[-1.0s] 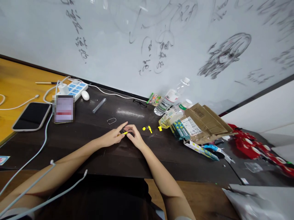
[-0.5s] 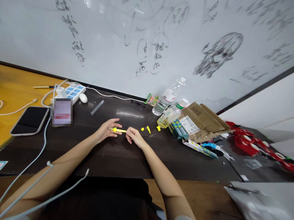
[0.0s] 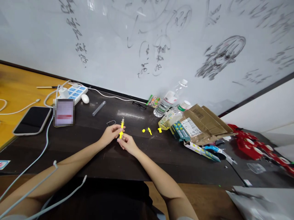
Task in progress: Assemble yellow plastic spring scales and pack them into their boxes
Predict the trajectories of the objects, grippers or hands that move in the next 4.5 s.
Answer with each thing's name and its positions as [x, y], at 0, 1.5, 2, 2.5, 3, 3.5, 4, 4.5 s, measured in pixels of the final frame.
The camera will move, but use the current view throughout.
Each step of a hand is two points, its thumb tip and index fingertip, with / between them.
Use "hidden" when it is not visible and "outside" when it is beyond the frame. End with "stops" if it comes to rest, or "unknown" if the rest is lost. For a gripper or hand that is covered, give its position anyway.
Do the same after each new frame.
yellow rod with spring and hook: [122, 130] [121, 131] [118, 138] [115, 146] [113, 146] stops
yellow threaded adjuster stem: [150, 131] [139, 128] [134, 133] [132, 134] [131, 134] [131, 134] [130, 134] [127, 133]
left hand: [123, 129]/[124, 128] [123, 133]/[125, 132] [126, 135]/[126, 137] [127, 137]/[124, 135] [124, 136]/[124, 136] [123, 137]/[124, 138] [123, 137]/[124, 139] [122, 137]/[121, 137]
right hand: [117, 140]/[120, 142] [139, 129]/[137, 129] [128, 134]/[128, 135] [127, 135]/[128, 135] [126, 136]/[127, 136] [126, 136]/[127, 137] [126, 137]/[126, 138] [130, 134]/[129, 135]

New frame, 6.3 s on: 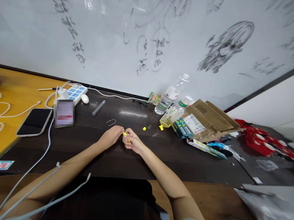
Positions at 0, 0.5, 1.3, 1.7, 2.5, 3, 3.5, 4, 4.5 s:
yellow rod with spring and hook: hidden hidden [113, 144] [119, 140] [125, 136] [127, 141] [134, 144] [134, 149] [134, 148]
yellow threaded adjuster stem: [125, 134] [128, 135] [130, 134] [137, 128] [132, 125] [134, 126] [130, 126] [123, 130] [125, 128]
clear plastic scale tube: [99, 108] [99, 108] [99, 108] [99, 108] [99, 108] [99, 107] [102, 107] [118, 110] [118, 111]
left hand: [121, 133]/[124, 133] [124, 133]/[124, 133] [125, 134]/[126, 131] [126, 134]/[127, 139] [128, 136]/[128, 138] [102, 113]/[100, 108] [100, 111]/[100, 112] [123, 119]/[123, 116] [122, 119]/[122, 116]
right hand: [123, 137]/[127, 134] [125, 135]/[128, 135] [128, 134]/[129, 135] [135, 129]/[137, 128] [129, 128]/[127, 126] [129, 132]/[128, 127] [128, 130]/[126, 135] [125, 134]/[126, 141] [127, 132]/[128, 139]

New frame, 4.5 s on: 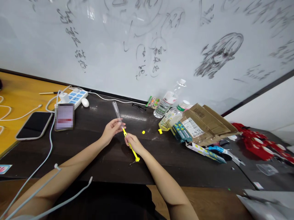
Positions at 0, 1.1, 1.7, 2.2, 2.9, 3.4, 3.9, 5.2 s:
yellow rod with spring and hook: [133, 152] [124, 146] [128, 139] [128, 140] [121, 128] [122, 127] [122, 127] [124, 126]
yellow threaded adjuster stem: [124, 131] [125, 127] [121, 122] [121, 122] [112, 113] [116, 112] [116, 111] [121, 110]
clear plastic scale tube: [118, 114] [125, 120] [118, 118] [120, 120] [112, 113] [118, 118] [118, 118] [122, 117]
left hand: [121, 123]/[122, 120] [127, 130]/[126, 126] [125, 128]/[121, 125] [127, 130]/[123, 128] [123, 124]/[119, 120] [125, 128]/[121, 124] [126, 129]/[122, 124] [124, 128]/[125, 122]
right hand: [126, 135]/[127, 143] [123, 138]/[125, 143] [127, 135]/[127, 134] [131, 137]/[131, 133] [128, 136]/[126, 136] stops

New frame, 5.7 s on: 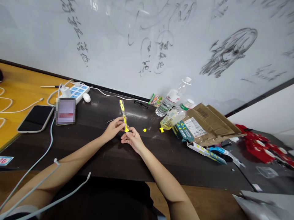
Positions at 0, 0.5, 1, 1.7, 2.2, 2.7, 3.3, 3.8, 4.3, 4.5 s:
yellow rod with spring and hook: [125, 123] [126, 123] [126, 123] [124, 124] [127, 127] stops
yellow threaded adjuster stem: [122, 106] [121, 104] [121, 106] [130, 109] [139, 121] [137, 126] [134, 129] [136, 125] stops
clear plastic scale tube: [124, 114] [124, 115] [123, 115] [127, 117] [131, 125] [131, 127] [128, 129] [130, 126] stops
left hand: [126, 125]/[127, 119] [127, 125]/[127, 119] [127, 124]/[128, 120] [124, 124]/[127, 122] [126, 127]/[126, 131] [127, 128]/[126, 130] [125, 130]/[123, 130] [126, 127]/[125, 128] stops
right hand: [127, 133]/[128, 132] [129, 133]/[129, 130] [129, 131]/[129, 135] [122, 135]/[123, 140] [139, 125]/[138, 126] [143, 124]/[143, 125] [153, 132]/[151, 130] [141, 125]/[141, 126] [141, 127]/[142, 126] [140, 127]/[142, 128]

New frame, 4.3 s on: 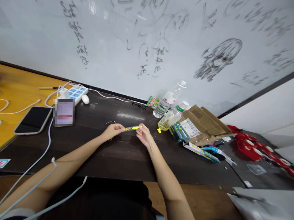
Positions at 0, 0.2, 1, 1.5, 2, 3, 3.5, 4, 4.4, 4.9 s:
yellow flanged end cap: [159, 130] [159, 130] [159, 130] [158, 129] [152, 124] [141, 126] [140, 127] [140, 127] [139, 129] [139, 126]
right hand: [139, 127]/[140, 127] [139, 127]/[141, 128] [140, 125]/[140, 127] [156, 128]/[157, 126] [154, 123]/[155, 124] [142, 126]/[144, 126] [143, 125]/[142, 124] [143, 126]/[141, 124] [141, 126]/[142, 129] [145, 124]/[142, 126]

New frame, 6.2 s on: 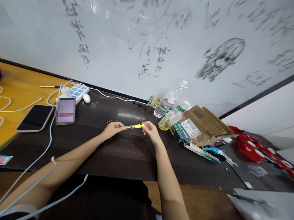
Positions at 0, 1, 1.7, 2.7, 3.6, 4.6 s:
yellow flanged end cap: [140, 126] [139, 127] [140, 128] [139, 128] [139, 126] [132, 130]
small round yellow nut: [143, 125] [142, 127] [142, 128] [142, 128] [142, 126] [134, 130]
left hand: [125, 128]/[124, 129] [126, 129]/[125, 130] [126, 129]/[125, 130] [126, 129]/[125, 130] [126, 128]/[125, 130] [130, 134]/[135, 127]
right hand: [143, 127]/[142, 124] [144, 125]/[143, 130] [143, 126]/[144, 131] [142, 127]/[143, 130] [141, 127]/[140, 126] [135, 129]/[135, 132]

